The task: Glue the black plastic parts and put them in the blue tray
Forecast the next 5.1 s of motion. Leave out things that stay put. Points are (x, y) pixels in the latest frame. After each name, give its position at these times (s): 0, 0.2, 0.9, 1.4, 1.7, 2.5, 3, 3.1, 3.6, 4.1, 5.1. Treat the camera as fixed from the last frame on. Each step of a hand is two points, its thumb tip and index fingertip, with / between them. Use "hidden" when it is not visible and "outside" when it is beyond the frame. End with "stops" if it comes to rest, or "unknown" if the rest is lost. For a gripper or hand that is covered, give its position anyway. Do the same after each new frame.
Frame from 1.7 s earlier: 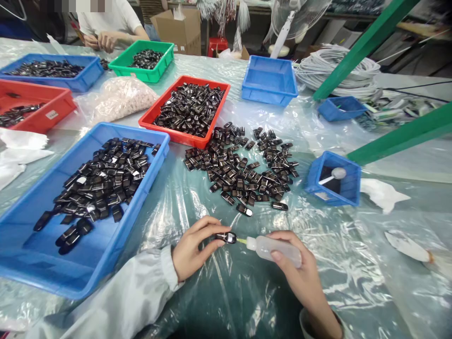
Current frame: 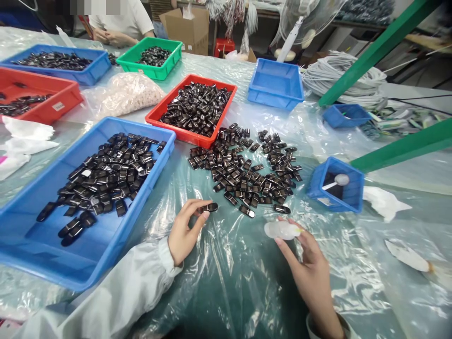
black plastic part: (208, 208) (206, 207) (208, 209) (215, 219) (216, 221) (217, 228) (188, 206) (129, 192) hidden hidden hidden
black plastic part: (219, 186) (219, 186) (219, 186) (219, 186) (219, 186) (219, 186) (219, 186) (219, 186) (218, 188) (224, 206) (210, 215)
left hand: (207, 211)/(213, 201) (206, 210)/(211, 201) (206, 213)/(212, 204) (210, 221)/(218, 211) (211, 223)/(219, 214) (212, 231)/(222, 220) (178, 212)/(183, 206) (131, 201)/(126, 187) (217, 194)/(224, 185) (223, 207)/(228, 202) (203, 218)/(225, 209)
right hand: (279, 237)/(286, 222) (266, 250)/(267, 246) (218, 212)/(213, 215) (228, 218)/(227, 221) (229, 220)/(229, 221) (228, 226)/(224, 222) (332, 264)/(322, 262) (333, 258)/(325, 252) (277, 236)/(275, 222) (279, 238)/(277, 226) (279, 237)/(278, 225)

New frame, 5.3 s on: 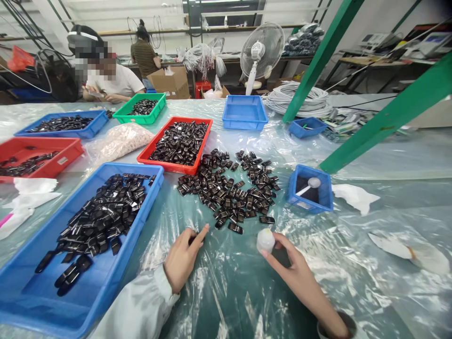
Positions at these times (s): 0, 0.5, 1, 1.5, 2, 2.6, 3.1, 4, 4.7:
translucent glue bottle: (266, 241) (251, 260) (252, 271) (250, 272) (253, 270) stops
black plastic part: (193, 240) (199, 244) (202, 248) (207, 257) (209, 263) (209, 265) (210, 262) stops
left hand: (197, 241)/(209, 226) (203, 244)/(207, 224) (207, 252)/(208, 243) (212, 261)/(214, 252) (214, 269)/(215, 259) (215, 270)/(216, 261) (214, 266)/(221, 252) (210, 263)/(216, 254) (210, 262)/(215, 255)
right hand: (264, 247)/(265, 236) (253, 265)/(247, 250) (251, 269)/(244, 259) (250, 270)/(243, 260) (252, 266)/(248, 261) stops

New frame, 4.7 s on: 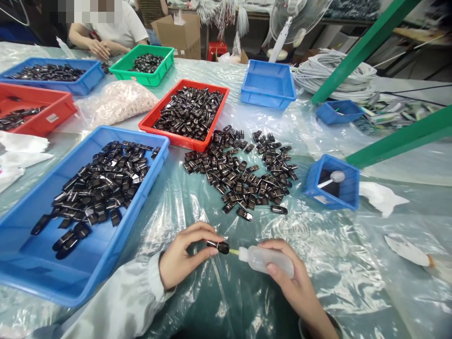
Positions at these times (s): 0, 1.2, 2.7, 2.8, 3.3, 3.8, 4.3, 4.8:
translucent glue bottle: (268, 261) (286, 234) (286, 234) (286, 234) (286, 234) (286, 234) (287, 238) (286, 260)
black plastic part: (218, 246) (202, 217) (214, 241) (214, 246) (211, 252) hidden hidden hidden
left hand: (218, 248)/(224, 242) (200, 217)/(203, 229) (209, 234)/(208, 251) (209, 238)/(211, 253) (192, 248)/(204, 243) (181, 193)/(190, 180) (192, 177)/(191, 176) (217, 220)/(209, 227)
right hand: (265, 258)/(260, 249) (220, 215)/(213, 212) (225, 237)/(224, 239) (224, 243)/(219, 234) (224, 267)/(219, 252) unknown

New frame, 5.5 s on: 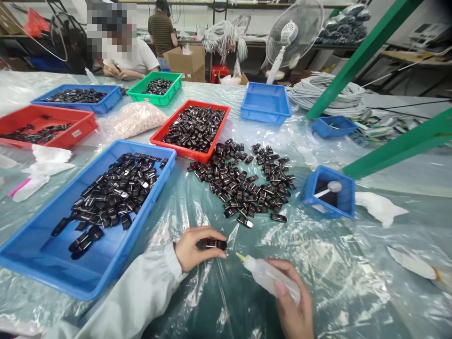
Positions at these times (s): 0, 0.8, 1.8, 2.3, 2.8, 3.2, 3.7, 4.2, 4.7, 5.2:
translucent glue bottle: (273, 279) (269, 277) (267, 278) (266, 277) (271, 278) (270, 276) (270, 277) (270, 276) (288, 250) (277, 233)
black plastic part: (215, 244) (221, 255) (218, 258) (217, 256) (221, 258) (222, 259) (221, 258) (222, 259) (201, 225) (205, 230)
left hand: (228, 256)/(226, 242) (231, 266)/(234, 252) (229, 270)/(232, 255) (228, 266)/(229, 251) (225, 266)/(231, 251) (222, 266)/(233, 245) (220, 265)/(233, 246) (219, 264)/(232, 246) (202, 230)/(206, 219) (207, 233)/(212, 224)
right hand: (277, 274)/(267, 266) (269, 270)/(262, 267) (269, 269)/(262, 268) (267, 269)/(262, 267) (271, 272)/(265, 267) (273, 271)/(265, 265) (273, 271)/(265, 264) (270, 268)/(264, 264) (286, 254)/(282, 240) (273, 256)/(273, 248)

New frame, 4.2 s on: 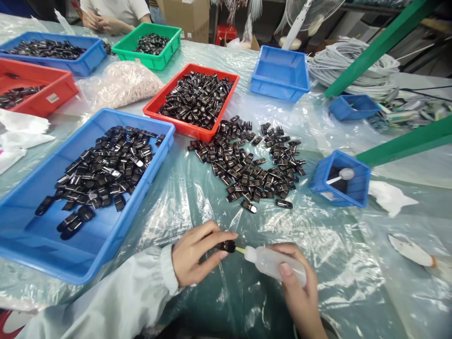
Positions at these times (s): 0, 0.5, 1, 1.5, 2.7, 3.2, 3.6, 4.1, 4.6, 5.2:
translucent glue bottle: (277, 265) (294, 237) (285, 220) (285, 220) (285, 220) (285, 220) (285, 220) (284, 220) (307, 237) (292, 239)
black plastic part: (226, 246) (203, 209) (207, 215) (210, 215) (221, 239) hidden hidden hidden hidden hidden
left hand: (223, 251)/(238, 234) (204, 214)/(209, 203) (209, 218)/(214, 208) (210, 221)/(217, 210) (216, 242)/(231, 233) unknown
right hand: (278, 257)/(270, 250) (293, 242)/(288, 226) (280, 244)/(282, 236) (227, 216)/(223, 219) (228, 240)/(231, 236) (238, 328)/(239, 292) unknown

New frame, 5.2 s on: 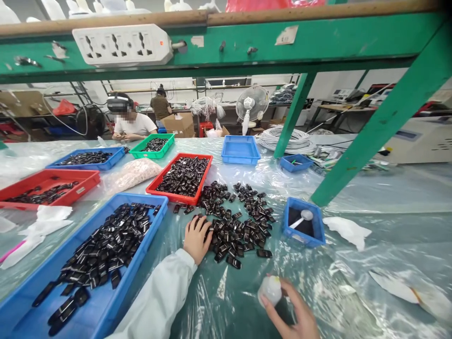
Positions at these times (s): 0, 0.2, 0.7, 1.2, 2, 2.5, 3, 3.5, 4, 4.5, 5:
translucent glue bottle: (270, 290) (269, 292) (268, 294) (266, 294) (265, 294) (265, 293) (265, 292) (264, 292) (252, 316) stops
black plastic part: hidden hidden (198, 252) (198, 262) (203, 286) (203, 279) (201, 263) (208, 275) (210, 283) (210, 284) (212, 290)
left hand: (210, 230)/(213, 223) (206, 238)/(212, 234) (199, 255)/(197, 260) (203, 267)/(203, 254) (208, 286)/(217, 278) (212, 276)/(212, 269) (202, 263)/(203, 259) (209, 271)/(214, 271) (213, 287)/(216, 277) (213, 289)/(217, 279) (217, 295)/(220, 285)
right hand: (266, 294)/(268, 281) (264, 295)/(266, 283) (263, 298)/(265, 284) (262, 300)/(265, 286) (261, 297)/(263, 284) (261, 296)/(264, 285) (261, 296)/(264, 285) (262, 298)/(258, 278) (246, 319)/(239, 294) (248, 316)/(238, 293) (247, 318)/(243, 286)

